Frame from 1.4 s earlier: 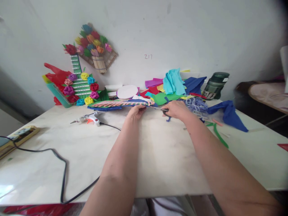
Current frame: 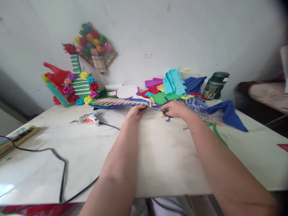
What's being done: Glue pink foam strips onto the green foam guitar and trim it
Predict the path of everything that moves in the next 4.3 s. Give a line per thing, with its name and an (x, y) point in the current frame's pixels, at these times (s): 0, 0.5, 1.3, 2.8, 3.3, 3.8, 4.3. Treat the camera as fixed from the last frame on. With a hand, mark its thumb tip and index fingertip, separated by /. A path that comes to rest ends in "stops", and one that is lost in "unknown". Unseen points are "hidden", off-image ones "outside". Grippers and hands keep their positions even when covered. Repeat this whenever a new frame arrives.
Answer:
left hand: (145, 107)/(143, 103) (144, 107)/(142, 103) (136, 100)/(139, 100) (138, 103)/(138, 100) (138, 104)/(138, 101) (137, 103)/(138, 101) (140, 104)/(139, 101)
right hand: (162, 115)/(161, 111) (165, 115)/(163, 112) (162, 115)/(160, 111) (161, 114)/(157, 110) (160, 115)/(156, 110) stops

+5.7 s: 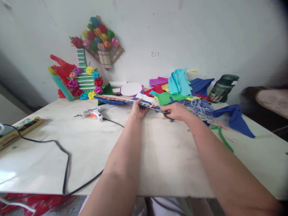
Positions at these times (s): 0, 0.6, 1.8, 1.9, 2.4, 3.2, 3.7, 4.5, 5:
left hand: (142, 100)/(144, 99) (144, 104)/(143, 101) (141, 99)/(143, 99) (141, 99)/(143, 98) (142, 100)/(143, 99) (135, 97)/(144, 97) (137, 97)/(144, 97) (126, 101)/(133, 95) (131, 98)/(136, 97)
right hand: (164, 117)/(161, 110) (163, 116)/(162, 114) (169, 117)/(166, 113) (169, 117)/(164, 111) (167, 116)/(163, 112) (167, 118)/(164, 113) (165, 120)/(160, 113) (167, 119)/(159, 115) (162, 116)/(162, 116)

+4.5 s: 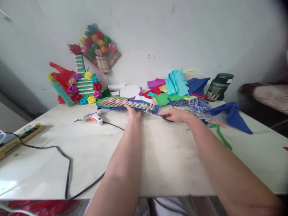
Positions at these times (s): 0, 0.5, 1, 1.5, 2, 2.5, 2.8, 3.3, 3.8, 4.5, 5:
black-handled scissors: (162, 116) (161, 115) (158, 109) (159, 110) (159, 108) (158, 111) (158, 109) (158, 109) (158, 108) stops
left hand: (124, 103)/(132, 97) (130, 100)/(135, 99) (140, 104)/(140, 100) (143, 108)/(141, 99) (140, 103)/(139, 99) (135, 100)/(136, 97) (136, 100)/(137, 96) (137, 100)/(138, 98) (141, 105)/(139, 100) (143, 104)/(139, 97) (145, 104)/(139, 95)
right hand: (166, 120)/(157, 116) (160, 117)/(161, 116) (160, 112)/(160, 109) (160, 112)/(160, 109) (159, 110)/(159, 109) (158, 112)/(158, 111) (158, 111)/(159, 109) (158, 111)/(158, 109) (158, 109)/(158, 110) (162, 109)/(161, 109) (162, 109)/(161, 107)

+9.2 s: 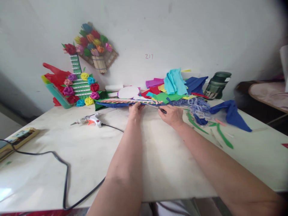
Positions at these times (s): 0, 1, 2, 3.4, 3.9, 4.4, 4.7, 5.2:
green foam guitar with pink strips: (128, 102) (128, 103) (129, 102) (128, 101) (128, 101) (125, 101) (124, 100) (123, 99)

